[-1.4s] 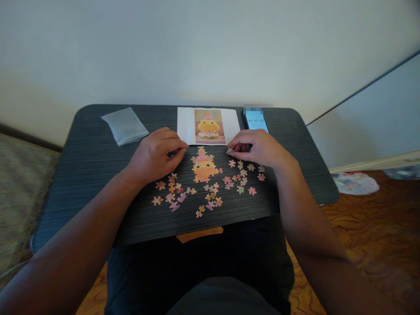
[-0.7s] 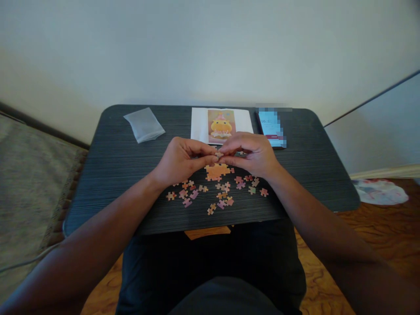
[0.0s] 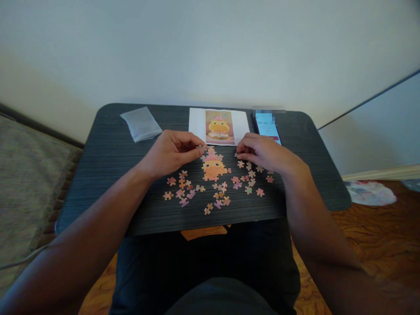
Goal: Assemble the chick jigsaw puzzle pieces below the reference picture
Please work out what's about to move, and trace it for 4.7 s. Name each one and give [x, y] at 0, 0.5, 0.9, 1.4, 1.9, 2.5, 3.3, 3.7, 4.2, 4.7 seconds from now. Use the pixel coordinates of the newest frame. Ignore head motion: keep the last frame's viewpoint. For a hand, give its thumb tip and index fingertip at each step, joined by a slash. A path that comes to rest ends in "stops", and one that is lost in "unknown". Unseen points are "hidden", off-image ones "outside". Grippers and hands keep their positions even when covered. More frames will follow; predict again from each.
small gray-green puzzle piece: [203, 147] [201, 161] [206, 167] [208, 167] [208, 169] [207, 168] [207, 168] [208, 166] stops
small gray-green puzzle piece: [237, 155] [229, 158] [212, 167] stops
left hand: [206, 154]/[207, 153] [204, 167]/[203, 162] [208, 173]/[211, 169] [210, 174]/[212, 167] [208, 176]/[209, 164] [209, 172]/[208, 163] [210, 171]/[208, 163] [213, 168]/[207, 159] [213, 164]/[205, 158] [214, 163]/[204, 156]
right hand: [238, 156]/[238, 156] [228, 161]/[230, 160] [214, 171]/[214, 167] [213, 172]/[214, 165] [212, 172]/[214, 165] [212, 172]/[215, 164] [211, 172]/[216, 163] [209, 172]/[216, 160] [211, 168]/[215, 155] [208, 168]/[213, 154]

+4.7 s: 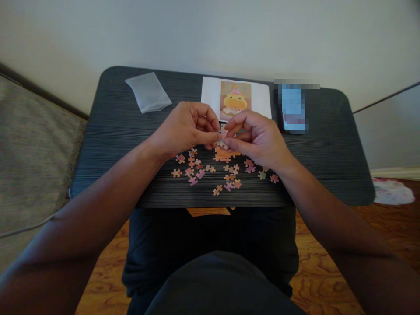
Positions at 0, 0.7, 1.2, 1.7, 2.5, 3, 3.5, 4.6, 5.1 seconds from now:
small gray-green puzzle piece: [220, 142] [219, 144] [221, 140] [223, 132] [224, 134] [224, 133] [225, 132] [233, 129] [233, 128]
small gray-green puzzle piece: [224, 144] [223, 150] [224, 147] [226, 135] [227, 136] [228, 135] [229, 133] [239, 129] [238, 128]
left hand: [229, 142]/[218, 133] [226, 145]/[221, 126] [229, 142]/[224, 125] [230, 140]/[222, 144] [234, 143]/[224, 144] [232, 135]/[224, 129] [226, 139]/[227, 129] [220, 135]/[227, 135] [226, 135]/[229, 131]
right hand: [221, 146]/[227, 131] [219, 160]/[217, 124] [221, 158]/[219, 130] [222, 151]/[222, 125] [225, 140]/[228, 130] [225, 144]/[229, 129] [223, 143]/[231, 131] [237, 132]/[244, 125] [238, 130]/[244, 123]

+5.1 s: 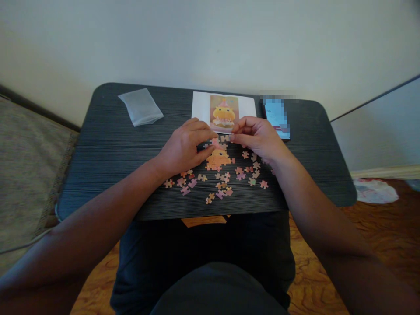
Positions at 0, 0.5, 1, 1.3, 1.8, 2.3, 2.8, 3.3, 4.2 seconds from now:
right hand: [227, 140]/[233, 133] [223, 146]/[230, 137] [224, 144]/[229, 136] [225, 143]/[230, 136] [226, 139]/[228, 134] [225, 137]/[228, 135] [222, 146]/[226, 138] [221, 149]/[228, 139] [223, 145]/[228, 139]

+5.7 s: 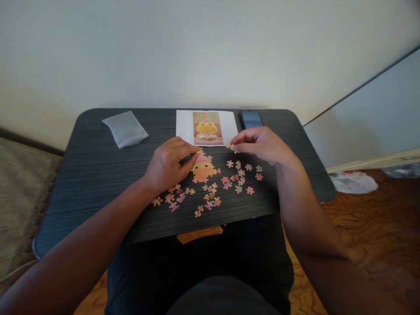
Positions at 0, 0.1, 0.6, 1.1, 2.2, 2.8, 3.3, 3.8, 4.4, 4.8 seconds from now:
small gray-green puzzle piece: [230, 147] [231, 151] [241, 156] [238, 156] stops
small gray-green puzzle piece: [235, 148] [236, 152] [245, 157] stops
left hand: [199, 155]/[203, 155] [198, 155]/[202, 155] [197, 154]/[200, 154] [197, 154]/[199, 155] [192, 149]/[192, 151] [178, 157]/[178, 156] [166, 165]/[168, 160] [160, 173]/[161, 164] [161, 176]/[162, 169] [163, 176]/[162, 168]
right hand: [231, 150]/[230, 147] [233, 154]/[233, 152] [242, 158]/[242, 158] [241, 157]/[240, 158] [240, 157]/[241, 158] [242, 156]/[241, 159] [229, 182]/[228, 178] [229, 180]/[229, 180] [237, 170]/[239, 173] [236, 172]/[228, 170]

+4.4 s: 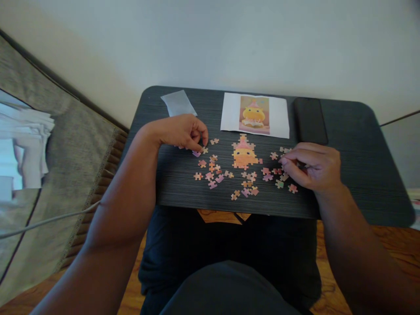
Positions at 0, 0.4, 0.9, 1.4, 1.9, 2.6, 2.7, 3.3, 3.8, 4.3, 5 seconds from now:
left hand: [202, 154]/[203, 148] [204, 154]/[203, 148] [206, 153]/[202, 148] [208, 150]/[199, 148] stops
right hand: [281, 163]/[283, 167] [279, 164]/[271, 161] [323, 128]/[327, 121] [304, 130]/[309, 109] [305, 118]/[337, 94] [292, 122]/[323, 103] [295, 120]/[326, 101] [311, 135]/[317, 113] [332, 127]/[341, 100] [323, 135]/[329, 117] [330, 140]/[336, 124]

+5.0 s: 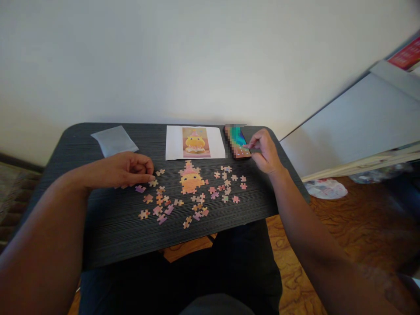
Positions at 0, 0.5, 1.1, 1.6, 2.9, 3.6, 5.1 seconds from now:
left hand: [156, 181]/[148, 181] [155, 182]/[148, 182] [154, 182]/[148, 182] [154, 181]/[147, 182] [154, 181]/[148, 182] [153, 180]/[148, 182] [156, 172]/[156, 169]
right hand: [252, 156]/[251, 145] [253, 164]/[250, 151] [247, 153]/[245, 144] [256, 157]/[254, 146] [255, 155]/[256, 145] [252, 153]/[251, 142] [251, 176]/[249, 174]

